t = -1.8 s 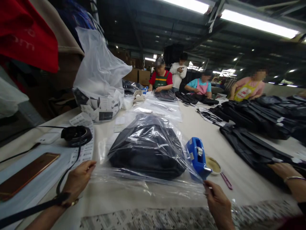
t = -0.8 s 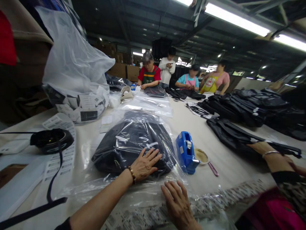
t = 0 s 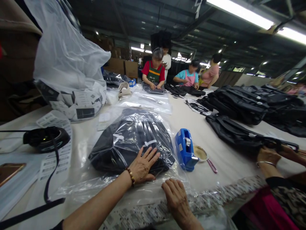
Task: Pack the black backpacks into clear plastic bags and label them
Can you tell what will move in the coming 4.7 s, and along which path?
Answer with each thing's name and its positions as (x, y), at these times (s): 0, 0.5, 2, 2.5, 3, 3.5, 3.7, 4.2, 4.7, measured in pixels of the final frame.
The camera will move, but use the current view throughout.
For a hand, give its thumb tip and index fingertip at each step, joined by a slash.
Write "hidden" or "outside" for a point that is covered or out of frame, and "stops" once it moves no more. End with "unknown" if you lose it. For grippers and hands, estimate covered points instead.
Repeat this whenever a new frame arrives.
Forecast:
left hand: (155, 179)/(160, 154) (154, 181)/(159, 154) (152, 177)/(160, 159) (153, 177)/(160, 157) (149, 171)/(148, 173) stops
right hand: (169, 191)/(162, 187) (171, 197)/(162, 189) (171, 193)/(165, 190) (163, 172)/(165, 178) (165, 169)/(169, 175) (186, 167)/(185, 167) (195, 162)/(195, 159) (190, 148)/(191, 154) (196, 167)/(192, 169)

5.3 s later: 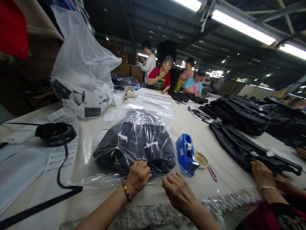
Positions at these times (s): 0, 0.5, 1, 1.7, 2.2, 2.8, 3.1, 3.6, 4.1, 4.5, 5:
left hand: (150, 173)/(148, 175) (151, 173)/(148, 174) (151, 173)/(148, 174) (153, 174)/(149, 174) (122, 198)/(124, 179) (103, 174)/(96, 180) (110, 175)/(99, 180) (109, 168)/(101, 173) (105, 169)/(103, 173) stops
right hand: (168, 183)/(167, 190) (161, 171)/(161, 172) (164, 169)/(168, 169) (170, 165)/(173, 167) (160, 177)/(158, 169) (162, 177)/(158, 169) (165, 172)/(162, 164) (167, 173)/(162, 164) (195, 155)/(194, 159) (197, 157)/(196, 159) (196, 175)/(194, 177)

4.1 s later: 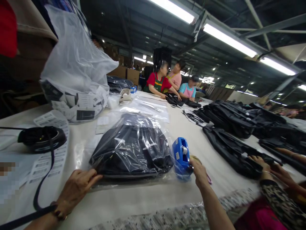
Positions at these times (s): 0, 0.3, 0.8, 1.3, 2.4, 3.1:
right hand: (191, 159)/(189, 163) (193, 161)/(192, 162) (192, 179)/(190, 182) unknown

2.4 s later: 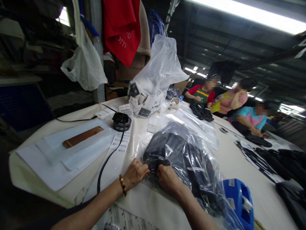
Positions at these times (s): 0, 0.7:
right hand: (161, 171)/(159, 174) (161, 170)/(165, 168)

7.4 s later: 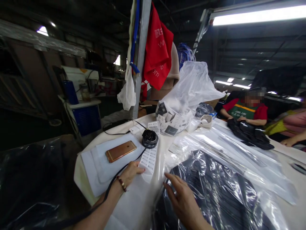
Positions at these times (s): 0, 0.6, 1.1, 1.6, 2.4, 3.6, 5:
small white barcode sticker: hidden (144, 164) (146, 162) (164, 173) (211, 178) hidden hidden
left hand: (147, 172)/(148, 167) (147, 169)/(150, 166) (147, 170)/(149, 168) (154, 167)/(154, 169) (214, 174)/(208, 178) (224, 182)/(221, 183) (219, 185)/(222, 190)
right hand: (168, 185)/(164, 175) (144, 165)/(143, 162) (147, 159)/(146, 160) (167, 175)/(168, 168) (214, 213)/(211, 197) (209, 220)/(203, 194) (212, 215)/(205, 193)

